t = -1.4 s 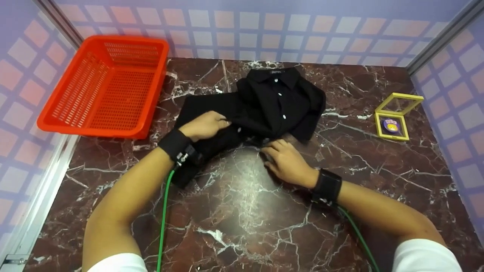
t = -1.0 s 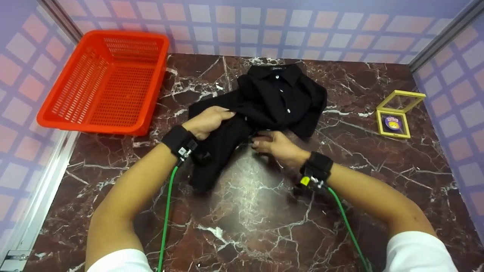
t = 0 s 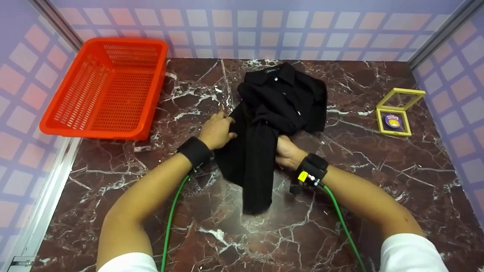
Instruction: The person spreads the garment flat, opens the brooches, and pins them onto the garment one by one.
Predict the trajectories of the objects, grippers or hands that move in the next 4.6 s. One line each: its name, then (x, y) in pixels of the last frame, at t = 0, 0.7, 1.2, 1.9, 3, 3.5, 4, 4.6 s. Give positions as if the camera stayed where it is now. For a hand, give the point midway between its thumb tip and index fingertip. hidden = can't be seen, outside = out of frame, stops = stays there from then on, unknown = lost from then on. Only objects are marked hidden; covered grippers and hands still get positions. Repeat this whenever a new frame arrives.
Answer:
black button-up shirt: (267, 127) (268, 128) (264, 136) (264, 139) (260, 139) stops
left hand: (233, 122) (248, 88) (230, 76) (218, 73) (208, 71) (224, 75) (291, 122) (293, 137)

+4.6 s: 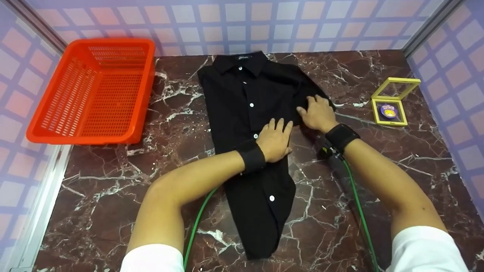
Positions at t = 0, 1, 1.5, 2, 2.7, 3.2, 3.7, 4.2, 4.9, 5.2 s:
left hand: (289, 133) (280, 135) (271, 133) (286, 145) (243, 94) (197, 82) unknown
right hand: (301, 100) (315, 95) (321, 95) (331, 89) (281, 84) (273, 92) (273, 98) unknown

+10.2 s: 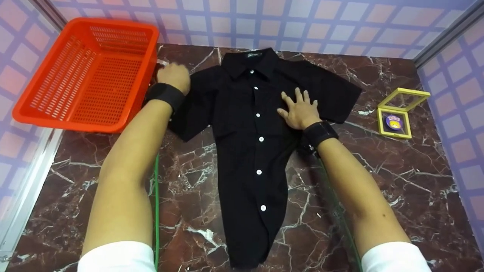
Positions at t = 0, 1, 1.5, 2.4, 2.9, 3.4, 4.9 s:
left hand: (183, 74) (228, 78) (228, 77) (226, 75) (206, 117) (222, 135) (233, 156)

